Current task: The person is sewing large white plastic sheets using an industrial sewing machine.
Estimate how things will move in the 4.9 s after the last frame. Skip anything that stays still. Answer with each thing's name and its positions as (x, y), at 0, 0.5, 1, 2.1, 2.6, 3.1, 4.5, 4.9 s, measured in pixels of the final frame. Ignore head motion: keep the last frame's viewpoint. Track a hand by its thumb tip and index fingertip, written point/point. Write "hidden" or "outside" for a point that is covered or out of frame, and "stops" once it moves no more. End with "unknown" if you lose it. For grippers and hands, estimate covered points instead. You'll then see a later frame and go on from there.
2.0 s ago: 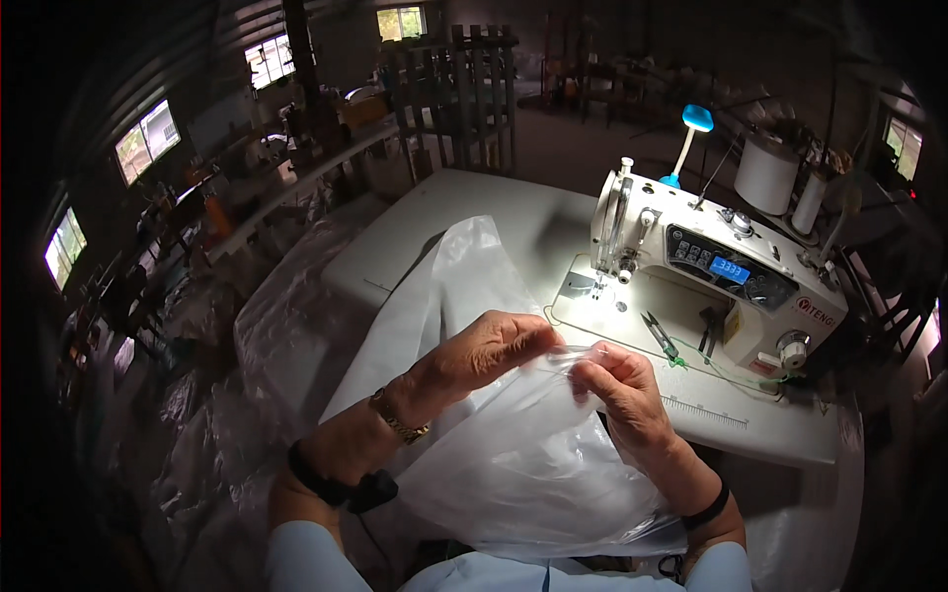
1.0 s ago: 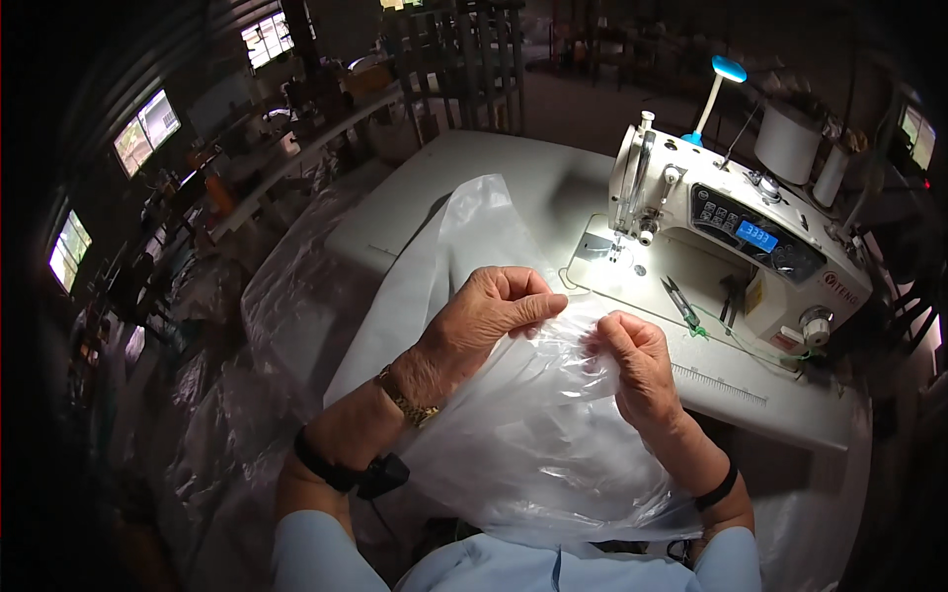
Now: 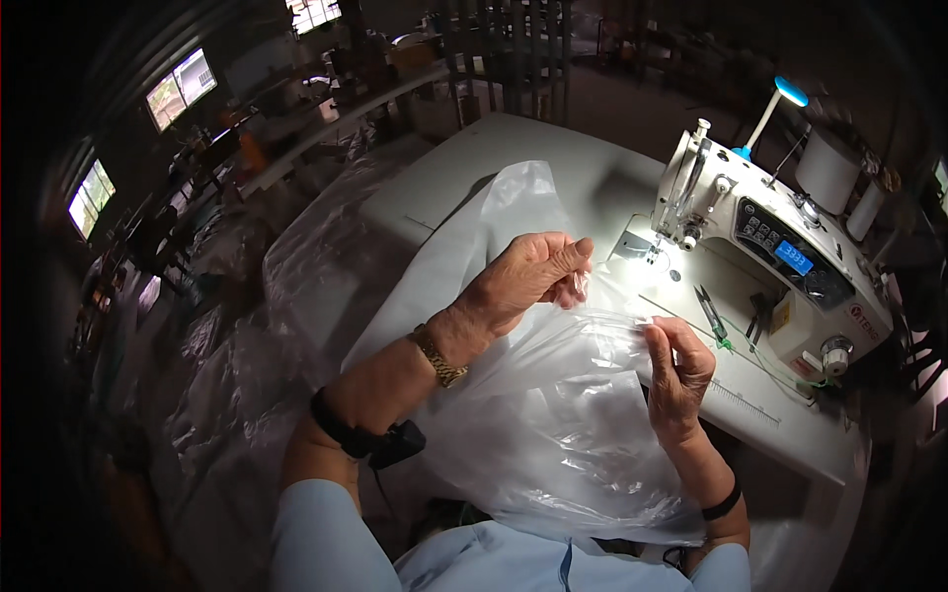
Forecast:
large translucent white plastic sheet: (533, 388) (536, 368) (545, 384) (549, 396) (573, 392) (599, 417) (633, 446) (620, 435)
left hand: (592, 252)/(585, 275) (552, 194)/(548, 203) (510, 172)/(502, 178) (618, 237)/(613, 229) (615, 238)/(607, 234) (623, 277)/(621, 274) (678, 371)/(683, 293) (677, 325)/(655, 334)
right hand: (645, 330)/(640, 325) (589, 398)/(595, 390) (622, 311)/(627, 306) (587, 423)/(587, 401) (609, 465)/(606, 448) (688, 448)/(693, 438) (687, 326)/(687, 335) (706, 331)/(699, 311)

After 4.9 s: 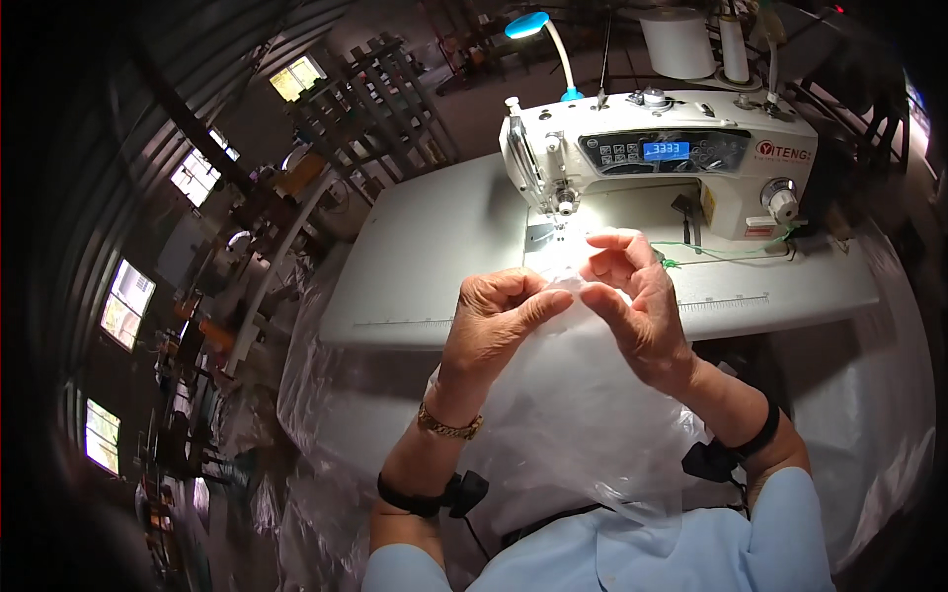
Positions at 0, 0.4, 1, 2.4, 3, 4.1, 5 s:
large translucent white plastic sheet: (570, 414) (559, 411) (553, 418) (584, 385) (585, 396) (575, 381) (550, 389)
left hand: (564, 295)/(555, 313) (542, 273)/(549, 292) (547, 278)/(558, 301) (560, 249)/(551, 249) (564, 294)/(563, 258) (560, 274)/(560, 244) (480, 496)/(432, 443)
right hand: (584, 286)/(587, 267) (569, 310)/(594, 326) (575, 330)/(561, 301) (569, 276)/(569, 263) (563, 275)/(564, 252) (560, 265)/(573, 255) (613, 309)/(602, 279)

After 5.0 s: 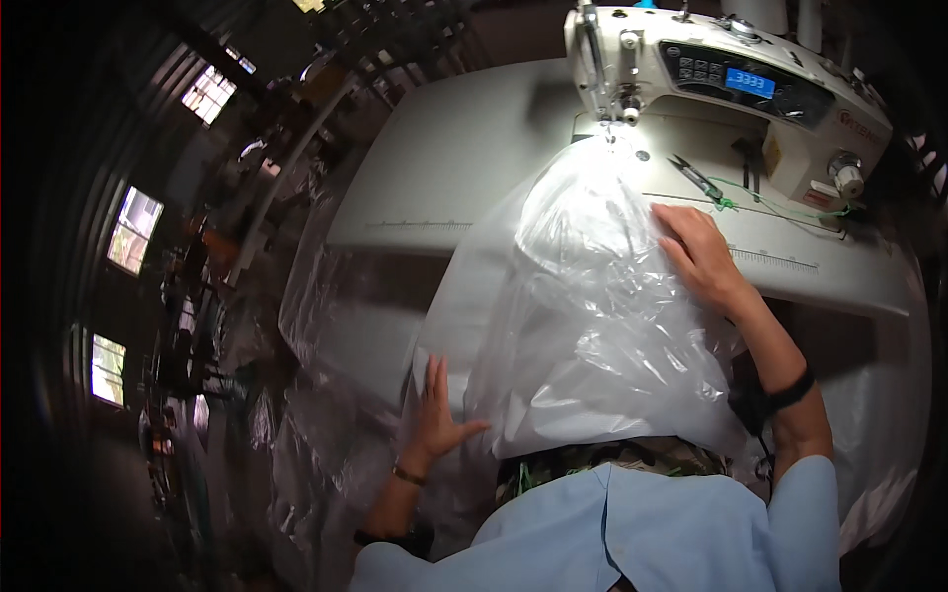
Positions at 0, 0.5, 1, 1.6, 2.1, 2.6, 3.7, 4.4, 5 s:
large translucent white plastic sheet: (585, 318) (587, 326) (584, 334) (512, 330) (449, 246) (459, 280) (457, 303) (474, 293) (459, 307)
left hand: (488, 425)/(444, 361) (511, 478)/(478, 422) (480, 443)/(471, 427) (311, 382)/(310, 360) (241, 309)/(239, 293) (491, 370)/(498, 319) (262, 388)/(262, 385) (412, 319)/(399, 285) (515, 358)/(510, 335)
right hand: (666, 242)/(659, 207) (699, 350)/(693, 335) (708, 374)/(703, 344) (704, 379)/(688, 341) (531, 390)/(514, 375) (531, 385)/(523, 375) (524, 396)/(517, 382) (534, 443)/(529, 456) (538, 462)/(533, 470)

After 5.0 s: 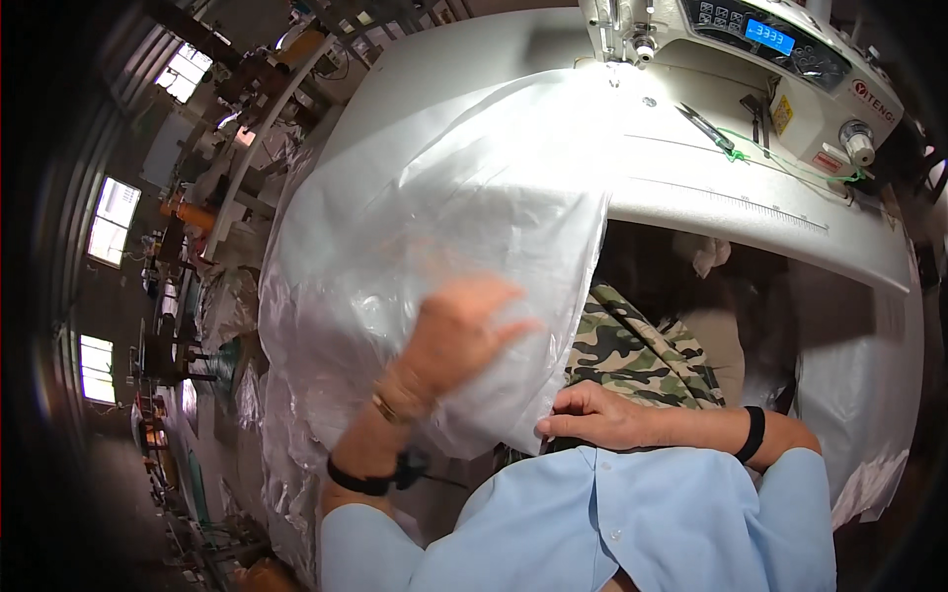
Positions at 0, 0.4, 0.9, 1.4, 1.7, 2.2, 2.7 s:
large translucent white plastic sheet: (444, 259) (442, 273) (441, 279) (427, 288) (438, 278) (456, 277) (478, 229)
left hand: (510, 313)/(503, 288) (557, 353)/(557, 341) (569, 358)/(566, 352) (565, 375)/(566, 369) (576, 383)/(578, 366) (586, 388)/(600, 347) (589, 377)/(612, 345)
right hand: (542, 429)/(534, 439) (552, 431)/(552, 436) (555, 426)/(566, 425) (631, 206)/(624, 198) (637, 162)/(616, 159) (627, 149)/(622, 143) (621, 140)/(618, 127)

